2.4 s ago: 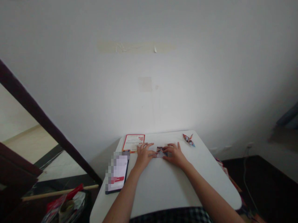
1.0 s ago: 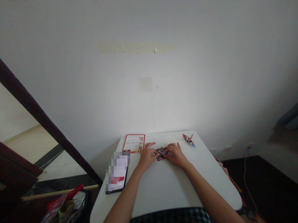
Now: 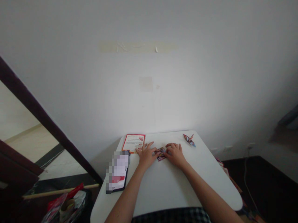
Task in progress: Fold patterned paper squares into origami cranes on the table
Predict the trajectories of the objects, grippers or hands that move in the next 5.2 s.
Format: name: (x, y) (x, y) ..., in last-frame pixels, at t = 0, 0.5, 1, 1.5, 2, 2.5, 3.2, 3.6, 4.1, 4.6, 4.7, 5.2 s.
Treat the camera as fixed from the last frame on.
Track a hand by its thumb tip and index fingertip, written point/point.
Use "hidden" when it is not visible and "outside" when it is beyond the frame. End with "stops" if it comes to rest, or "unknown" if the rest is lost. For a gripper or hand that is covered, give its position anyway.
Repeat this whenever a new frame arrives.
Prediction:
right hand: (164, 154)/(166, 155) (164, 154)/(165, 152) (165, 153)/(162, 151) (164, 152)/(163, 151) (164, 151)/(163, 150) (163, 149)/(162, 147) (167, 149)/(165, 149) (166, 152)/(164, 151) (166, 147)/(166, 147) (166, 148)/(166, 147) (166, 147)/(166, 147) (168, 150)/(166, 150)

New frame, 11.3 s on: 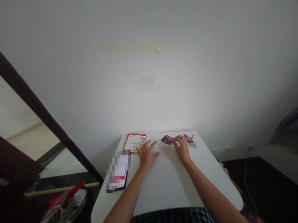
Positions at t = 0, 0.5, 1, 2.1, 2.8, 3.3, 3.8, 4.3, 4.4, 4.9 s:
partly folded patterned paper: (168, 140) (165, 144) (163, 147) (162, 152) stops
left hand: (157, 153)/(156, 142) (158, 152)/(156, 142) (159, 154)/(160, 149) (160, 155)/(160, 149) (162, 158)/(161, 150) stops
right hand: (174, 141)/(173, 141) (168, 148)/(167, 146) (166, 150)/(164, 148) (170, 150)/(165, 149) (167, 150)/(166, 149) (166, 149)/(166, 149) stops

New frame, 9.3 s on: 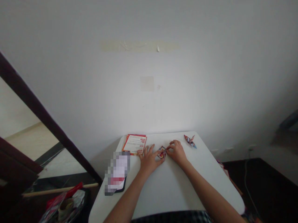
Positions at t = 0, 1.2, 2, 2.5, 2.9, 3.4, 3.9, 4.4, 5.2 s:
right hand: (167, 150)/(166, 150) (165, 154)/(165, 149) (164, 160)/(165, 148) (165, 154)/(165, 149) (164, 159)/(165, 148) (166, 156)/(166, 148) (166, 152)/(166, 148) (167, 148)/(166, 147) (167, 147)/(166, 147)

